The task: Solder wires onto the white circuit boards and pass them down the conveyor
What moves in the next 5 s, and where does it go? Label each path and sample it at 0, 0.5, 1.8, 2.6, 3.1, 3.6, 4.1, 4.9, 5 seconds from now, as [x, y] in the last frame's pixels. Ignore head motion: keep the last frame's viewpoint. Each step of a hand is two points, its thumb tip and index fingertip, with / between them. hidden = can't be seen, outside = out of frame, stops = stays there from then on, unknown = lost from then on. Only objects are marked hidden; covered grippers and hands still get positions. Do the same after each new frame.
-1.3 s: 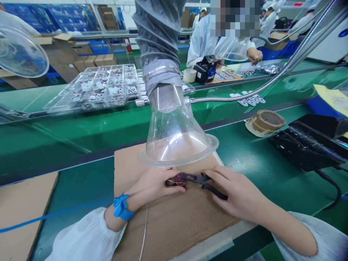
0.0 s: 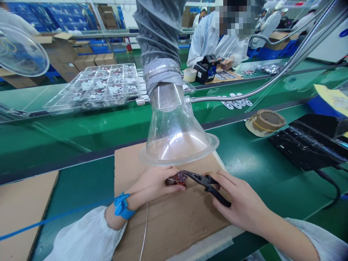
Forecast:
black needle-nose pliers: [207, 183] [203, 185] [217, 185] [209, 186] [207, 192] [205, 193] [215, 197] [210, 190] [207, 193]
bundle of red and black wires: [178, 179] [178, 180] [178, 186] [179, 182] [180, 179] [181, 183] stops
silver solder wire: [147, 214] [147, 213] [146, 213] [148, 211] [151, 210] [151, 208] stops
right hand: [216, 192]/[204, 181] [217, 194]/[203, 185] [216, 193]/[202, 179] [220, 191]/[205, 176] [218, 199]/[203, 181] [218, 197]/[202, 181] [219, 200]/[203, 181] [219, 194]/[201, 174] [221, 194]/[202, 177]

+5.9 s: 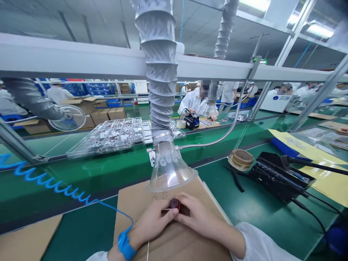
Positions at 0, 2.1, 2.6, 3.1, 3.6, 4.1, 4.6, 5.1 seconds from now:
bundle of red and black wires: [175, 205] hidden hidden [218, 164] [222, 164] [223, 164] [221, 165] [219, 165]
silver solder wire: [148, 248] [103, 246] stops
white oval circuit board: hidden [116, 170] [132, 186] [153, 207] stops
white oval circuit board: hidden [125, 166] [142, 182] [165, 203] stops
white oval circuit board: hidden [134, 157] [134, 157] [134, 157] [134, 157] [134, 157] [121, 162] [146, 185]
white oval circuit board: hidden [148, 158] [148, 158] [148, 158] [148, 158] [136, 173] [157, 206] [157, 206]
left hand: [180, 210]/[180, 213] [129, 166]/[124, 165] unknown

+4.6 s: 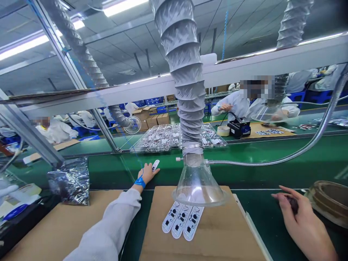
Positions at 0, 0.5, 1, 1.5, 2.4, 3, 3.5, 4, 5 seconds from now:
bundle of red and black wires: [285, 201] [279, 200] [278, 205] stops
silver solder wire: [135, 229] [135, 229] [134, 242] [132, 259] hidden hidden [164, 228] [206, 251] [164, 209]
black soldering iron: hidden hidden hidden hidden outside outside outside outside [326, 250]
white oval circuit board: [182, 220] [182, 220] [182, 220] [182, 220] [182, 220] [199, 232] [198, 232] stops
white oval circuit board: [193, 222] [193, 222] [201, 232] [195, 225] [195, 225] [211, 233] [208, 232] [209, 237] [209, 237]
white oval circuit board: [156, 165] [169, 192] [176, 216] [165, 205] [167, 211] [178, 220] [176, 228] stops
left hand: [158, 167]/[153, 167] [163, 192]/[156, 196] [172, 225]/[163, 227] [165, 219]/[159, 221] [165, 220]/[162, 221] [176, 240]/[176, 228] [174, 230]/[170, 241] [195, 252]/outside [165, 213]/[161, 221]

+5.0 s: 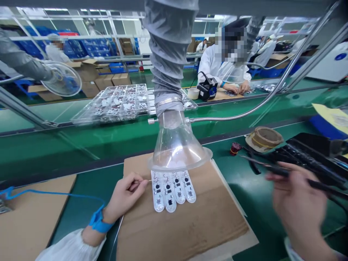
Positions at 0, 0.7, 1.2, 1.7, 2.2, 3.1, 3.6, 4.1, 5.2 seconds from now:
silver solder wire: [142, 181] [123, 223] [124, 222] [124, 223] [123, 222] [120, 224] [121, 222] stops
black soldering iron: [283, 172] [219, 181] [218, 182] [216, 182] [214, 182] [216, 177] [205, 182] [206, 179] [202, 181]
left hand: [144, 181]/[141, 189] [148, 183]/[145, 190] [148, 184]/[146, 191] [152, 187]/[148, 194] [148, 185]/[146, 192] [142, 179]/[142, 185] [145, 180]/[144, 184] [143, 181]/[143, 184] [141, 178]/[141, 182]
right hand: [276, 167]/[265, 164] [216, 176]/[216, 183] [214, 176]/[215, 183] [212, 177]/[214, 183] [213, 177]/[214, 185] [216, 171]/[217, 179] [202, 177]/[204, 182] [206, 174]/[205, 179] [203, 174]/[202, 180]

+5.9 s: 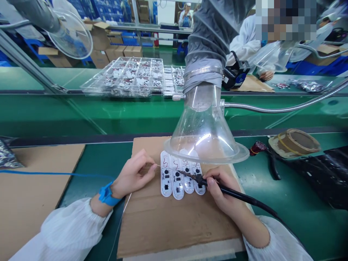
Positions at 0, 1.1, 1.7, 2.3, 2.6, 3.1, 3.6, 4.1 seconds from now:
silver solder wire: [127, 202] [125, 204] [120, 200] [121, 200] [121, 200] [122, 200] [121, 203] [155, 228]
black soldering iron: [210, 183] [206, 184] [204, 177] [197, 180] [200, 178] [194, 179] [208, 182] [252, 222]
left hand: [155, 164]/[154, 168] [155, 165]/[153, 169] [147, 158]/[146, 162] [150, 160]/[149, 164] [148, 158]/[147, 163] [148, 159]/[147, 163] [147, 161]/[147, 165] [189, 185]/[192, 189]
right hand: [206, 176]/[204, 180] [203, 176]/[201, 181] [203, 168]/[201, 174] [193, 173]/[191, 177] [198, 171]/[196, 176] [188, 175]/[188, 177] [207, 178]/[204, 177] [247, 219]/[246, 217]

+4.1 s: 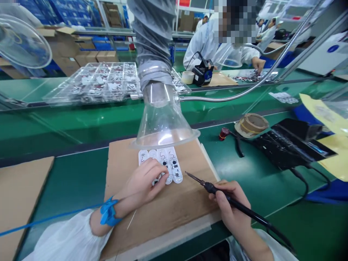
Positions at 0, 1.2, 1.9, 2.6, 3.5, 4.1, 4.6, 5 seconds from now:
silver solder wire: [132, 218] [133, 218] [132, 219] [126, 220] [124, 221] [123, 222] [122, 222] [120, 220]
black soldering iron: [220, 194] [214, 196] [211, 196] [207, 194] [203, 195] [203, 194] [200, 195] [203, 193]
left hand: [164, 175]/[167, 177] [165, 177]/[168, 179] [165, 177]/[167, 180] [157, 176]/[158, 180] [157, 176]/[159, 179] [156, 176]/[158, 180] [155, 178]/[157, 182] [147, 176]/[152, 178]
right hand: [217, 192]/[216, 191] [210, 192]/[210, 192] [208, 193]/[207, 192] [203, 190]/[203, 189] [199, 194]/[199, 191] [200, 193]/[199, 190] [197, 196]/[196, 191] [201, 194]/[199, 190]

